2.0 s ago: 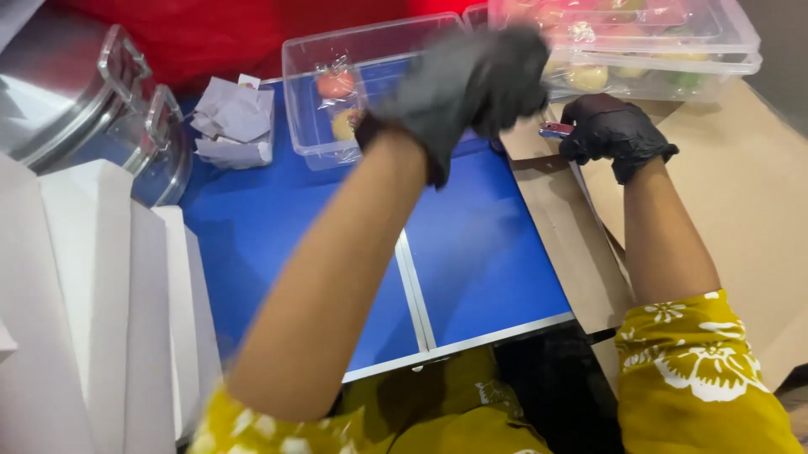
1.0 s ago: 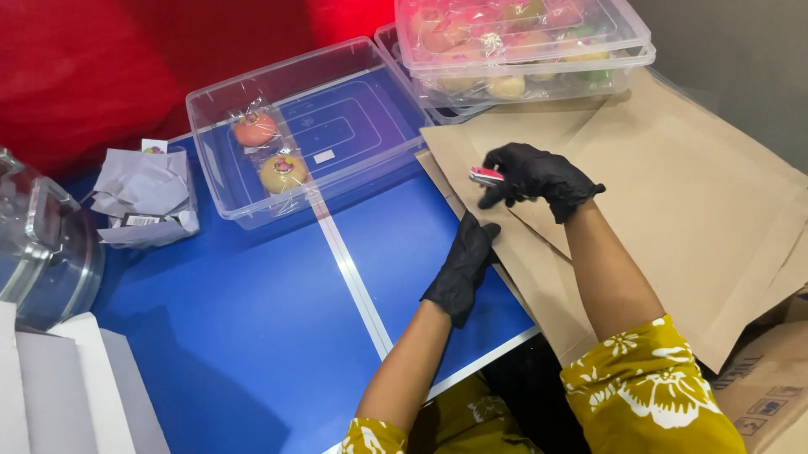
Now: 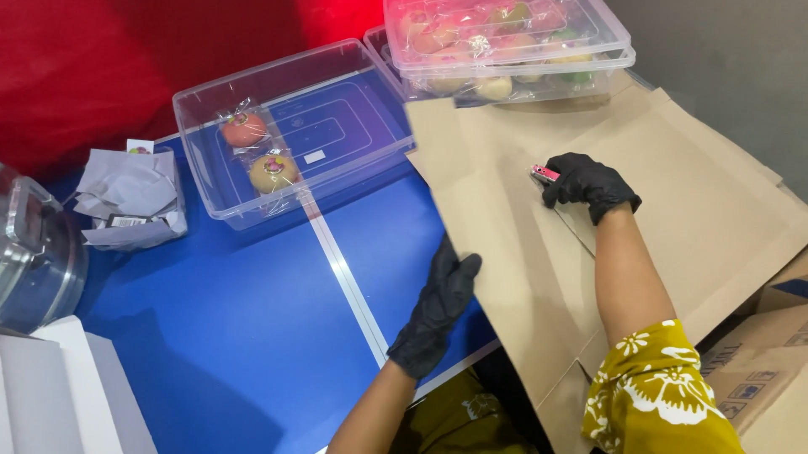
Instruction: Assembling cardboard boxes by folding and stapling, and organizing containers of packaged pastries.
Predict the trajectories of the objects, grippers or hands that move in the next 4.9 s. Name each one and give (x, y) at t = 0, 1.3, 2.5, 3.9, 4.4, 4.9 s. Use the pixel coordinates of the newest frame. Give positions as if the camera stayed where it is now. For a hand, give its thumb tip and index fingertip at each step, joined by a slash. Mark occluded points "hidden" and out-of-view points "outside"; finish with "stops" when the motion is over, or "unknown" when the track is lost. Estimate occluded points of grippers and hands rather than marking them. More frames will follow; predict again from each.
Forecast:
small metal stapler: (547, 174) (515, 206) (544, 120) (481, 196) (495, 194) (610, 6)
brown cardboard box blank: (593, 240) (396, 313) (358, 265) (415, 332) (386, 331) (536, 205)
left hand: (485, 239)/(466, 208) (244, 339)/(218, 282) (147, 321)/(45, 254) (238, 279)/(227, 272) (224, 294)/(238, 270) (385, 258)/(378, 222)
right hand: (548, 203)/(546, 185) (503, 207)/(498, 190) (505, 157)/(506, 134) (482, 222)/(480, 204) (490, 221)/(489, 202) (623, 54)/(606, 32)

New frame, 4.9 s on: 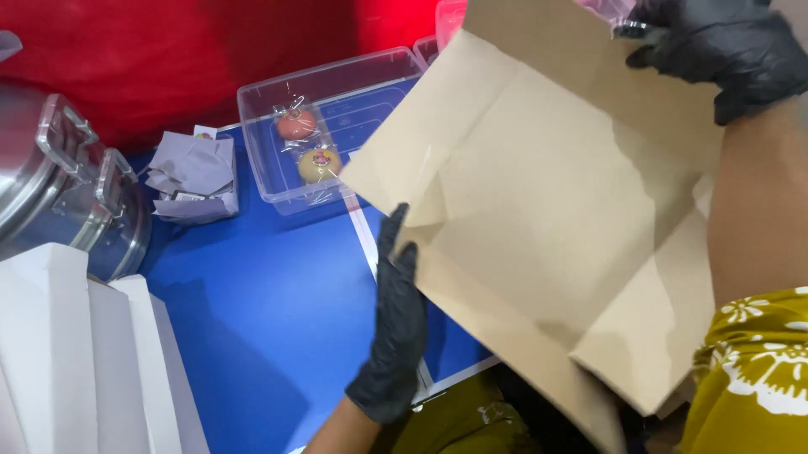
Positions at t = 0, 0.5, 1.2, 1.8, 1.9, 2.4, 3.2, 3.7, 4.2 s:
small metal stapler: (635, 29) (621, 104) (592, 191) (604, 182) stops
brown cardboard box blank: (549, 208) (624, 233) (662, 218) (646, 212) stops
clear plastic lid: (568, 10) (568, 10) (568, 10) outside (555, 6) outside (401, 264) (404, 315) (422, 278)
clear container full of wrapped pastries: (562, 72) (562, 72) (562, 72) (562, 72) (562, 72) (562, 72) (562, 72) (542, 61) (553, 74)
left hand: (404, 244)/(401, 213) (626, 361)/(575, 311) (522, 300)/(531, 285) (373, 230)/(365, 211) (375, 232)/(372, 213) (377, 224)/(374, 204) (267, 266)/(250, 224) (285, 290)/(270, 264) (382, 152)/(382, 153)
right hand: (647, 74)/(633, 53) (651, 100)/(614, 82) (591, 210)/(584, 185) (528, 77)/(526, 64) (541, 75)/(536, 85) (538, 53)/(535, 29) (543, 88)/(538, 76) (634, 58)/(637, 40) (657, 56)/(670, 60)

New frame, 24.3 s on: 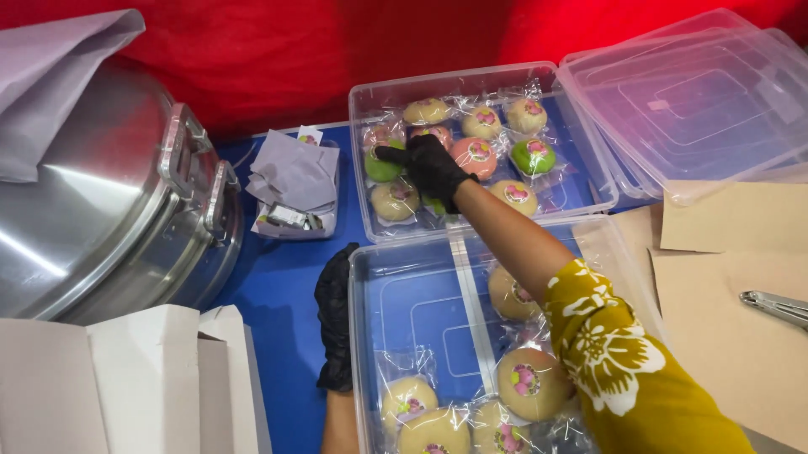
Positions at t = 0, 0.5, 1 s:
wrapped pale yellow bun: (434, 436) (433, 419) (418, 302)
right hand: (395, 163)/(401, 151) (426, 394)/(413, 367) (448, 355)/(413, 324)

